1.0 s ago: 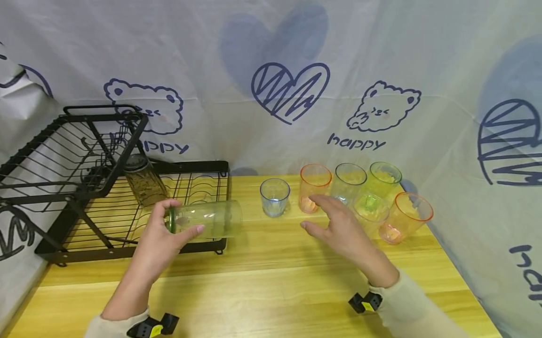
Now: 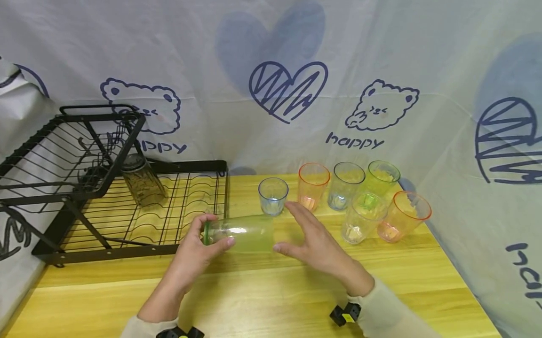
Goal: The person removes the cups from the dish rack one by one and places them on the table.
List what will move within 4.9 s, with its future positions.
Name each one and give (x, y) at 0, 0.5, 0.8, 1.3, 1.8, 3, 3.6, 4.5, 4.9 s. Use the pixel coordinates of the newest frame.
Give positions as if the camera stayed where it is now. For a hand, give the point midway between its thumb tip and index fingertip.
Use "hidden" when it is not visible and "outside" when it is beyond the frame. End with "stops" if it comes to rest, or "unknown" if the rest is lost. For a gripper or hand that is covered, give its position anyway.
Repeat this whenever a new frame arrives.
tall green plastic cup: (240, 234) (249, 237) (252, 237) (253, 236) (255, 236) (287, 222) (311, 215) (320, 221) (320, 222)
left hand: (227, 224) (236, 227) (238, 228) (239, 229) (240, 229) (218, 224) (220, 231) stops
right hand: (276, 220) (273, 223) (274, 223) (271, 227) (273, 226) (292, 207) (306, 201) (311, 208) (311, 207)

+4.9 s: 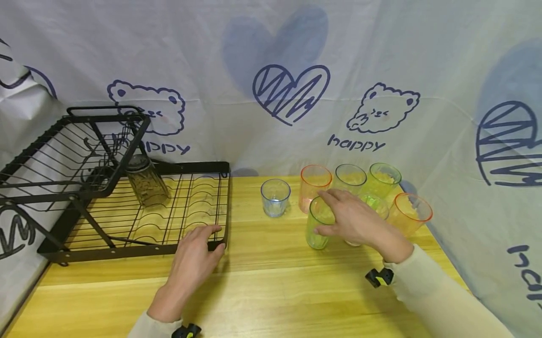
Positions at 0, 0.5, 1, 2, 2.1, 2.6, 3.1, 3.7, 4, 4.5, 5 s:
tall smoky gray plastic cup: (147, 181) (147, 181) (147, 181) (147, 181) (147, 181) (147, 181) (151, 180) (154, 178) (156, 179) (164, 185) (179, 189)
left hand: (223, 232) (223, 232) (224, 233) (221, 227) (219, 225) (182, 183) (162, 162) (157, 164) (156, 163) (168, 177) (182, 182)

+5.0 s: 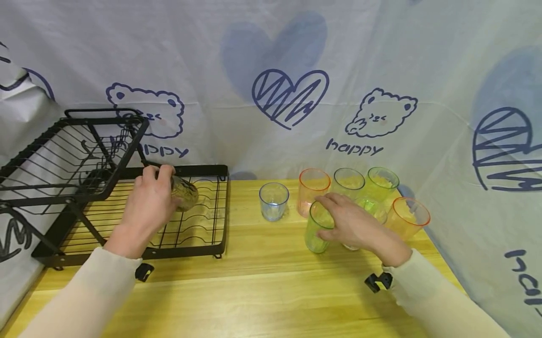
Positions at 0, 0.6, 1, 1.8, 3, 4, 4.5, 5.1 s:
tall smoky gray plastic cup: (178, 192) (191, 196) (209, 209) (247, 234) (249, 241) (267, 217) (274, 224) (277, 227)
left hand: (180, 185) (184, 192) (198, 202) (231, 227) (235, 236) (217, 223) (216, 229) (218, 232)
right hand: (312, 213) (306, 204) (290, 207) (271, 222) (268, 230) (273, 205) (268, 211) (268, 214)

